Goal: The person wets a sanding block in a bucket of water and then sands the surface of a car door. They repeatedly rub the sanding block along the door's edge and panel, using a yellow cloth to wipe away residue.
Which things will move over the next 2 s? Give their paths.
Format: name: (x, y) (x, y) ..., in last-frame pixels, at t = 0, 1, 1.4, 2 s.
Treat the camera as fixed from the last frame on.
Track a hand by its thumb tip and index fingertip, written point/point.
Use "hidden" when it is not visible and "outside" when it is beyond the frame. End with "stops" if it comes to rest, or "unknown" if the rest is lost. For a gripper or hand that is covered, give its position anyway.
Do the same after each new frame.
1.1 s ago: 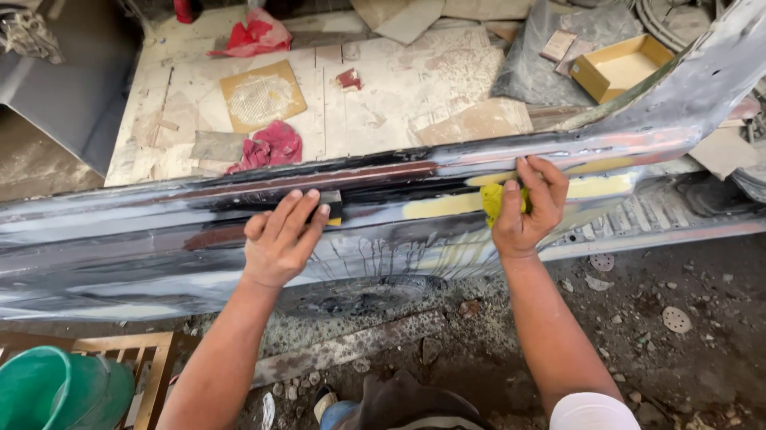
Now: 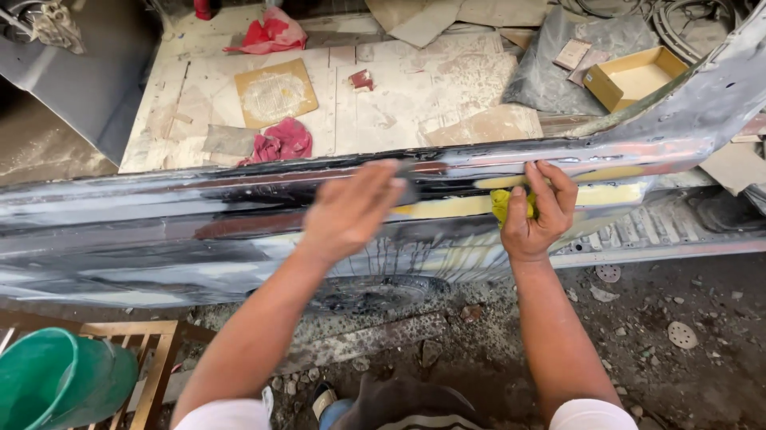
dark gray sanding block: (399, 191) (342, 198) (261, 237) (189, 270)
yellow cloth: (505, 205) (473, 211) (325, 277) (228, 300)
left hand: (378, 198)/(396, 177) (333, 205)/(333, 185) (244, 242)/(254, 228) (162, 277)/(169, 265)
right hand: (521, 189)/(528, 165) (489, 190)/(501, 165) (310, 251)/(305, 224) (198, 276)/(200, 270)

